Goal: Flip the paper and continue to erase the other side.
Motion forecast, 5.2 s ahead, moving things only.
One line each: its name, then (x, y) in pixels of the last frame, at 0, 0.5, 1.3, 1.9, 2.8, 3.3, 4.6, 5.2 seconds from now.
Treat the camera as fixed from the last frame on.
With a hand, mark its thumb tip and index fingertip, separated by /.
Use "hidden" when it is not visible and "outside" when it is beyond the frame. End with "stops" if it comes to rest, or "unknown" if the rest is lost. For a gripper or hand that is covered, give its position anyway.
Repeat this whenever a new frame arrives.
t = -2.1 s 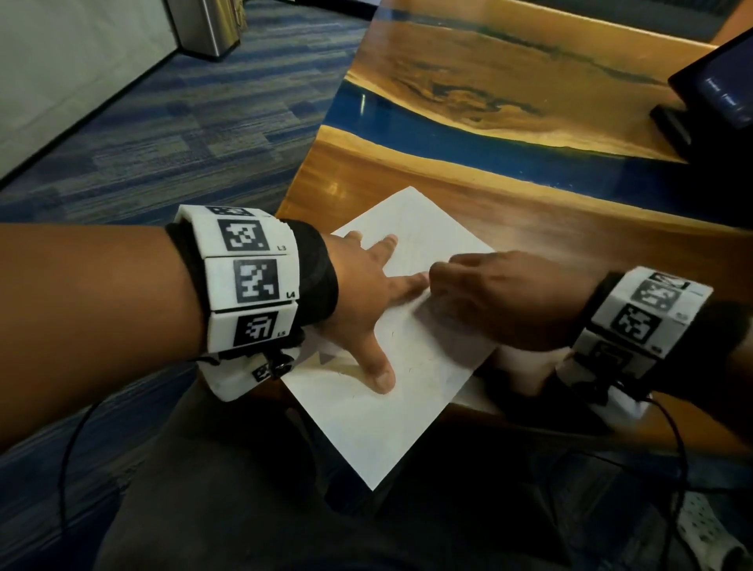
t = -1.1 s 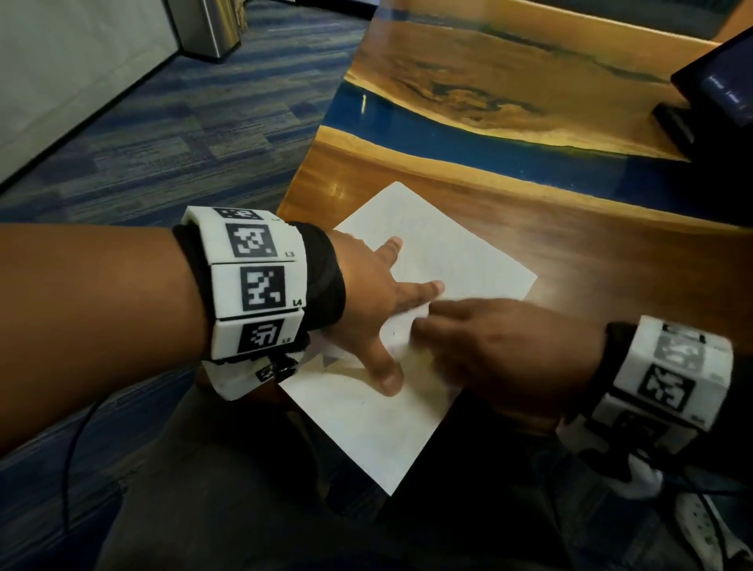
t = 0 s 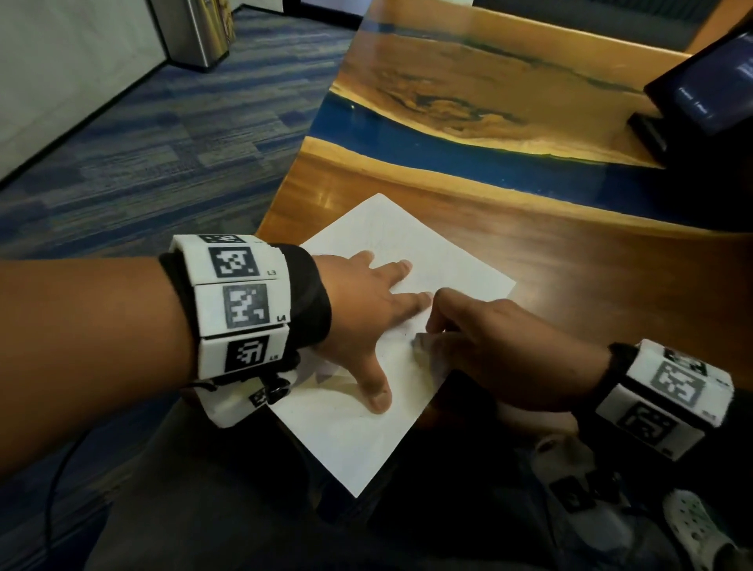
white sheet of paper: (372, 330) (372, 324) (371, 328) (371, 326) (360, 331) (354, 343) (337, 348) (338, 350)
small white eraser: (422, 344) (443, 317) (442, 350) (439, 352) (472, 301) (474, 294) hidden hidden
left hand: (383, 404)/(432, 290) (384, 400)/(430, 286) (404, 406)/(445, 294) (408, 404)/(443, 292) (403, 410)/(430, 291) (434, 369)/(455, 273) (414, 385)/(452, 281) (418, 393)/(448, 281)
right hand: (430, 338)/(432, 332) (446, 317)/(446, 311) (448, 348)/(445, 342) (445, 353)/(445, 344) (474, 291)/(483, 290) (476, 291)/(484, 281) (454, 332)/(459, 327) (441, 326)/(439, 313)

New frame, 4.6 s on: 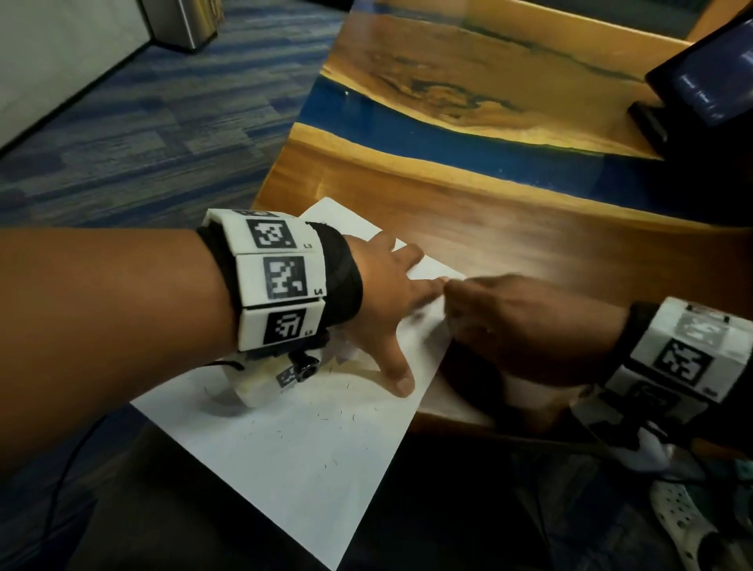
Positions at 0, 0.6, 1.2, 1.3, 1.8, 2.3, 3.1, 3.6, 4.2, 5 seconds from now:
white sheet of paper: (326, 347) (328, 349) (347, 364) (351, 359) (352, 364) stops
left hand: (407, 386)/(446, 276) (411, 394)/(443, 276) (424, 364)/(430, 266) (403, 365)/(427, 267) (391, 385)/(437, 274) (389, 385)/(438, 274) (389, 383)/(436, 275) (387, 383)/(430, 270) (390, 383)/(428, 272) (391, 384)/(441, 281)
right hand: (449, 331)/(454, 326) (435, 325)/(433, 311) (450, 304)/(450, 296) (452, 301)/(451, 292) (443, 327)/(434, 321) (456, 300)/(449, 295) (436, 361)/(419, 350) (425, 332)/(425, 315) (405, 352)/(394, 328) (451, 321)/(436, 305)

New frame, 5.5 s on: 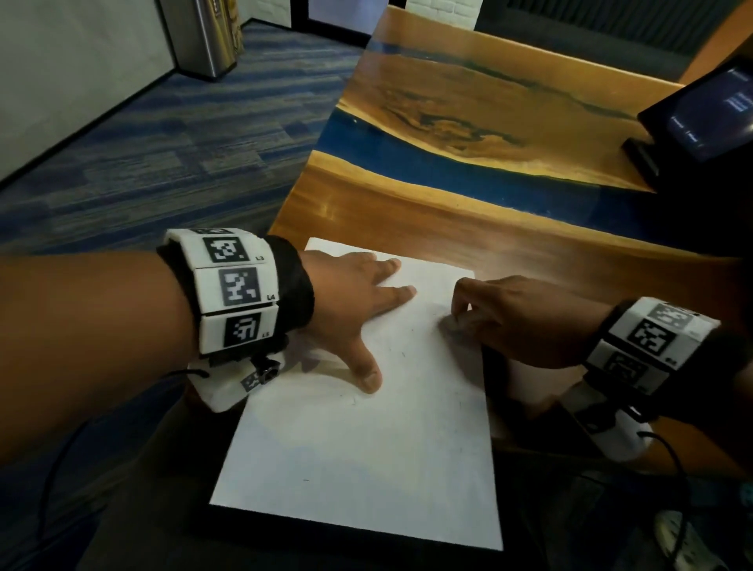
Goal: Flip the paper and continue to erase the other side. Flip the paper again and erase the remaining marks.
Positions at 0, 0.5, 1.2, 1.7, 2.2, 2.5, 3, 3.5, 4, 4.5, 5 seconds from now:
white sheet of paper: (376, 379) (380, 378) (380, 379) (383, 379) (379, 377) (379, 377) (380, 378) (380, 379) (365, 375) (317, 330) (443, 143)
small white eraser: (454, 323) (432, 335) (395, 356) hidden hidden hidden hidden hidden hidden (567, 320) (567, 320)
left hand: (374, 383)/(412, 283) (368, 386)/(408, 281) (367, 386)/(409, 283) (370, 385)/(399, 275) (369, 385)/(401, 280) (372, 384)/(400, 275) (371, 386)/(397, 275) (368, 383)/(398, 275) (319, 300)/(315, 214) (238, 256)/(224, 269) (314, 68)/(318, 75)
right hand: (460, 327)/(456, 321) (420, 343)/(422, 327) (396, 373)/(386, 357) (411, 317)/(408, 303) (395, 321)/(382, 306) (391, 316)/(388, 309) (388, 340)/(382, 323) (432, 310)/(441, 301) (519, 346)/(505, 320) (432, 347)/(424, 347) (556, 137)/(545, 152)

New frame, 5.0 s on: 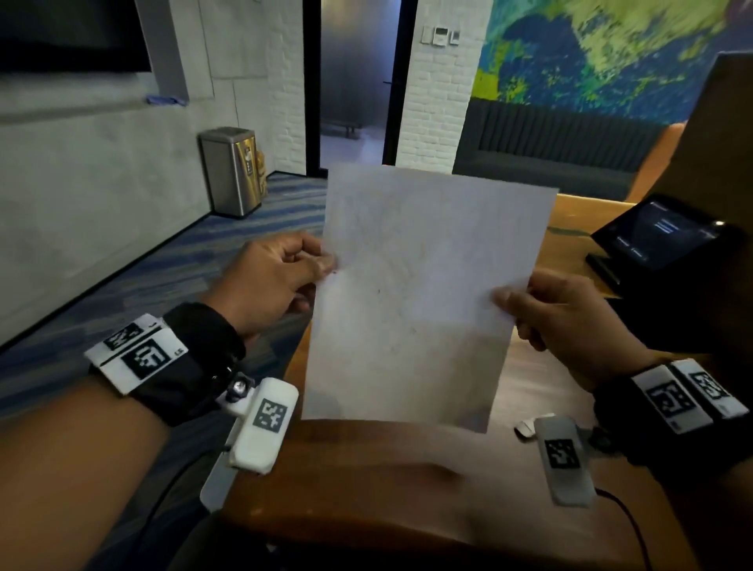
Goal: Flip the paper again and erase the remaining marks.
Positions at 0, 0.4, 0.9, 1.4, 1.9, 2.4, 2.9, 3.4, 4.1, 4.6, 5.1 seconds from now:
white sheet of paper: (421, 300) (420, 309) (396, 466) (402, 486) (407, 495) stops
small white eraser: (529, 429) (529, 429) (531, 429) (434, 377) (357, 408) (358, 390) (362, 380) (355, 388) (348, 403) (365, 390) (365, 396)
left hand: (333, 261)/(335, 266) (351, 323)/(359, 320) (345, 417)/(351, 345) (348, 441)/(351, 360) (349, 464)/(361, 372) (349, 463)/(359, 367) (347, 466)/(359, 365) (346, 467)/(357, 366) (345, 468)/(356, 366) (345, 469)/(356, 366) (347, 471)/(361, 372)
right hand: (499, 292)/(493, 302) (490, 346)/(479, 349) (529, 444)/(505, 417) (438, 374)/(433, 382) (363, 407)/(367, 403) (353, 387)/(371, 393) (363, 374)/(377, 383) (359, 380)/(374, 391) (350, 396)/(359, 392) (368, 387)/(367, 382) (370, 388)/(371, 385)

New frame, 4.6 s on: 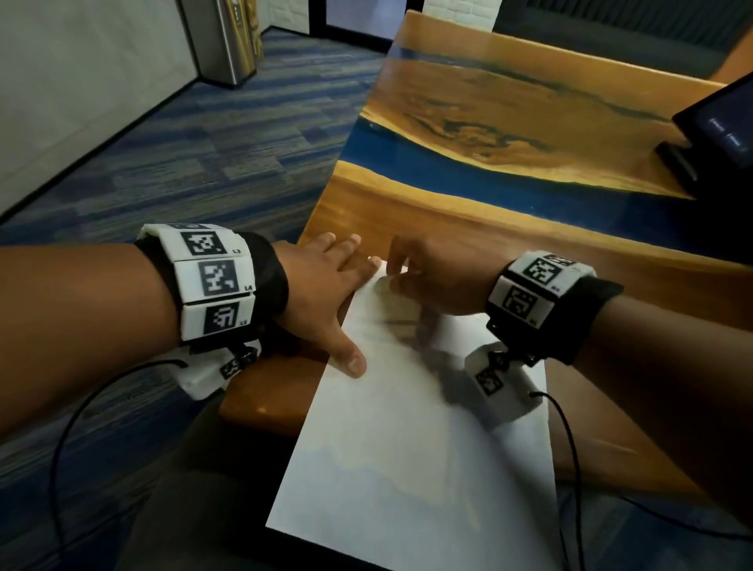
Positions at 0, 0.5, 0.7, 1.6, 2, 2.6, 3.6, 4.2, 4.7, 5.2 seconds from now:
small white eraser: (388, 285) (388, 291) (382, 303) (392, 299) (348, 339) (381, 345) (406, 309) (411, 311) (396, 345) (385, 363)
left hand: (361, 370)/(374, 258) (363, 372)/(380, 265) (362, 379)/(383, 273) (356, 382)/(383, 273) (357, 385)/(387, 276) (356, 386)/(392, 276) (354, 387)/(397, 280) (355, 387)/(403, 283) (355, 388)/(406, 284) (379, 393)/(410, 283)
right hand: (390, 282)/(389, 277) (392, 284)/(393, 281) (383, 300)/(384, 295) (400, 296)/(398, 292) (353, 328)/(356, 326) (386, 344)/(390, 340) (416, 301)/(409, 300) (422, 308)/(409, 302) (405, 335)/(399, 331) (387, 362)/(391, 352)

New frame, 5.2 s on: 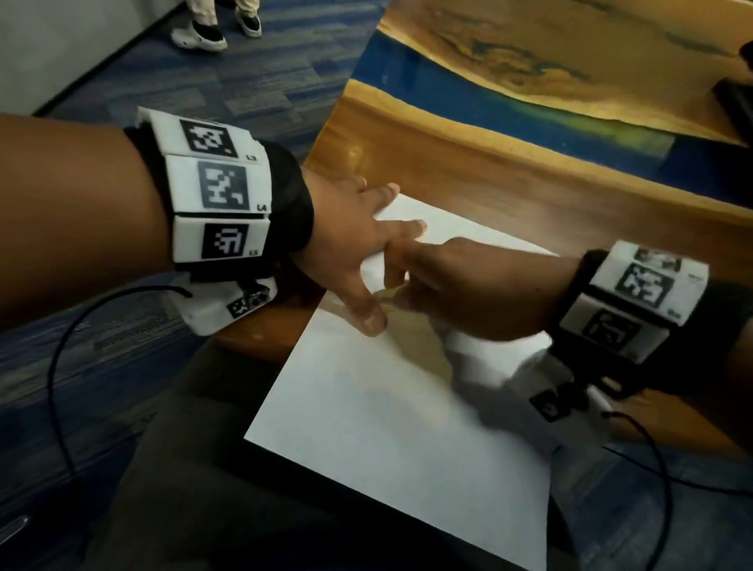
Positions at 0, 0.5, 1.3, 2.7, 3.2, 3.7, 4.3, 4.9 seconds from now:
white sheet of paper: (429, 351) (430, 352) (430, 353) (419, 357) (414, 355) (415, 355) (415, 357) (408, 357)
small white eraser: (391, 297) (421, 247) (415, 249) (422, 257) (411, 279) (412, 288) (443, 257) (411, 293)
left hand: (383, 329)/(423, 217) (380, 330)/(421, 215) (388, 330)/(421, 218) (394, 325)/(419, 223) (389, 325)/(428, 219) (390, 326)/(437, 224) (403, 329)/(441, 226) (414, 329)/(437, 219)
right hand: (393, 295)/(398, 287) (428, 254)/(428, 237) (413, 248)/(429, 236) (430, 265)/(425, 242) (423, 271)/(410, 258) (430, 284)/(419, 270) (451, 259)/(441, 243) (421, 299)/(406, 284)

